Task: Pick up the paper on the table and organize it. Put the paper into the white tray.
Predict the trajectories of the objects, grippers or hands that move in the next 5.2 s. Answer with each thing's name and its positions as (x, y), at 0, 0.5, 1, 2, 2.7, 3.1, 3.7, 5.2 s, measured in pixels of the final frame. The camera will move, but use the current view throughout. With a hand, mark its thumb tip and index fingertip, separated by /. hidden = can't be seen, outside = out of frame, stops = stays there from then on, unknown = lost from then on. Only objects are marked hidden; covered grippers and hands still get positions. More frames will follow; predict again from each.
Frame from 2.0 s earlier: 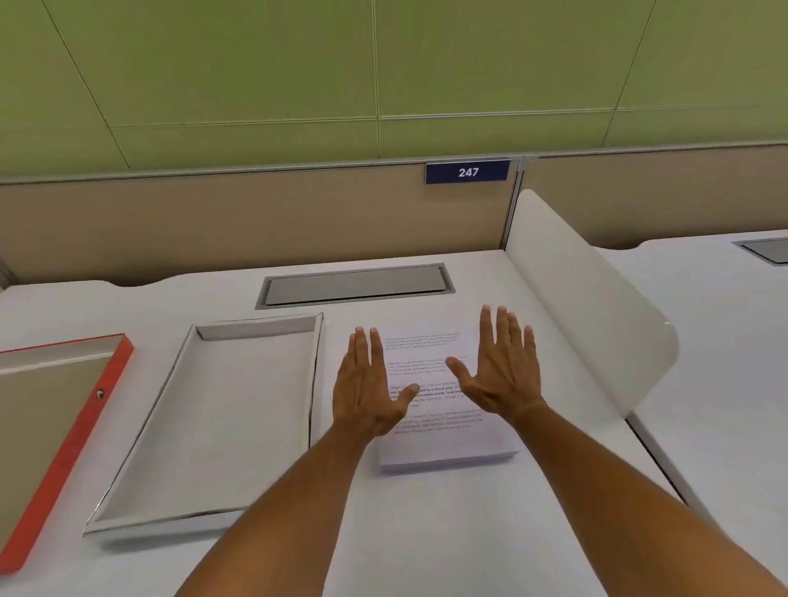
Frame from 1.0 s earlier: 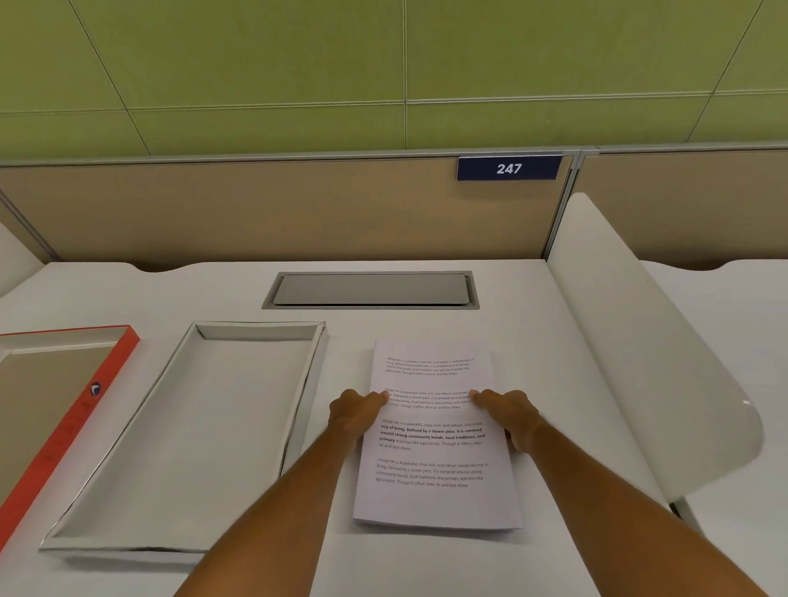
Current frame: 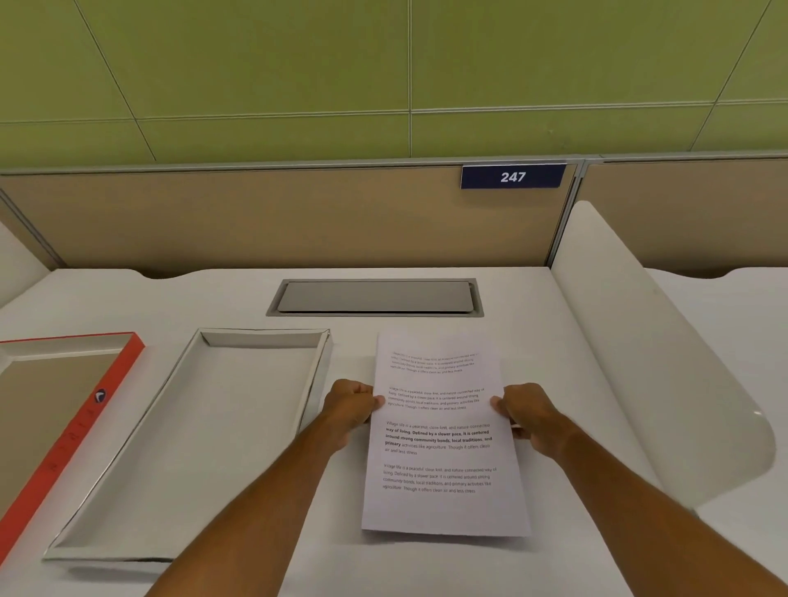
stack of printed white paper: (443, 427) (437, 351) (435, 361) (433, 354) (434, 354) (395, 344) (262, 377) (231, 436)
left hand: (382, 401)/(381, 400) (367, 351)/(364, 340) (372, 286)/(367, 289) (364, 329)/(360, 313) (362, 354)/(358, 338) (308, 336)/(307, 323) (187, 358)/(192, 354) (191, 400)/(194, 396)
right hand: (494, 402)/(492, 405) (503, 352)/(497, 343) (505, 303)/(486, 292) (497, 333)/(496, 312) (496, 356)/(497, 347) (466, 334)/(461, 326) (320, 348)/(319, 356) (262, 412)/(256, 415)

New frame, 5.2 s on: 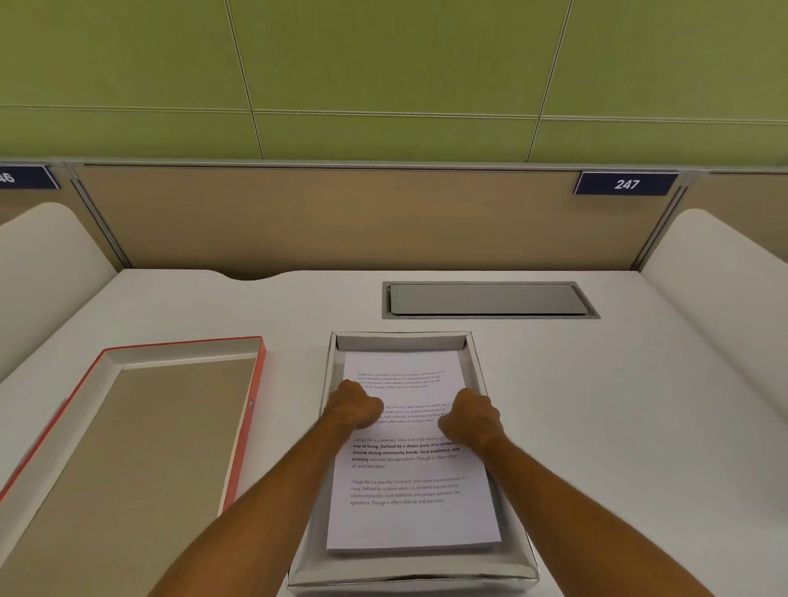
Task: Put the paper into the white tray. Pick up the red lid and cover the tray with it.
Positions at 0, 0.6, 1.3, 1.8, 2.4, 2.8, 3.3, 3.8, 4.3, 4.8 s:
red box lid: (142, 455) (142, 455) (142, 455) (142, 455) (142, 455) (142, 455) (138, 464) (175, 410) (247, 369) (369, 405)
left hand: (370, 407)/(361, 402) (344, 390)/(359, 404) (329, 385)/(338, 422) (346, 411)/(353, 441) (313, 532)/(253, 455) (240, 534)/(202, 477) (193, 512)/(202, 515) (33, 363)/(45, 370) (13, 403)/(64, 387) (245, 408)/(250, 424)
right hand: (448, 417)/(453, 420) (456, 411)/(453, 449) (470, 403)/(453, 439) (416, 440)/(444, 404) (327, 540)/(366, 430) (269, 544)/(323, 439) (245, 501)/(301, 420) (262, 437)/(292, 413) (347, 421)/(323, 421) (467, 414)/(454, 426)

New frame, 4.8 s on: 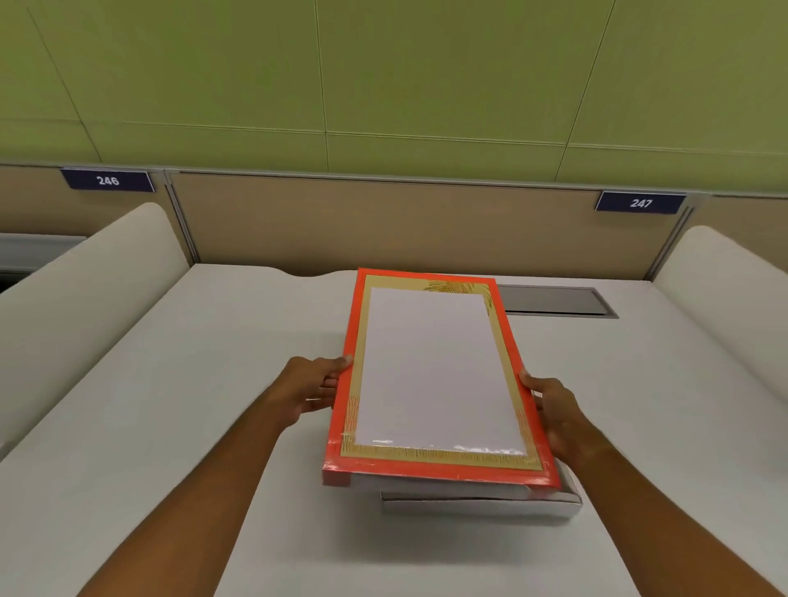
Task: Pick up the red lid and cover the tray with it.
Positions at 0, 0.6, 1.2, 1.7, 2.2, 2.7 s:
red box lid: (436, 369) (467, 392) (470, 396) (468, 403) stops
left hand: (352, 358)/(348, 375) (394, 390)/(384, 406) (396, 393)/(389, 408) (393, 391)/(382, 397) (392, 392)/(383, 396) (423, 365)/(392, 342)
right hand: (522, 373)/(510, 384) (543, 392)/(538, 403) (545, 394)/(540, 403) (540, 390)/(541, 396) (536, 395)/(539, 399) (515, 367)/(534, 355)

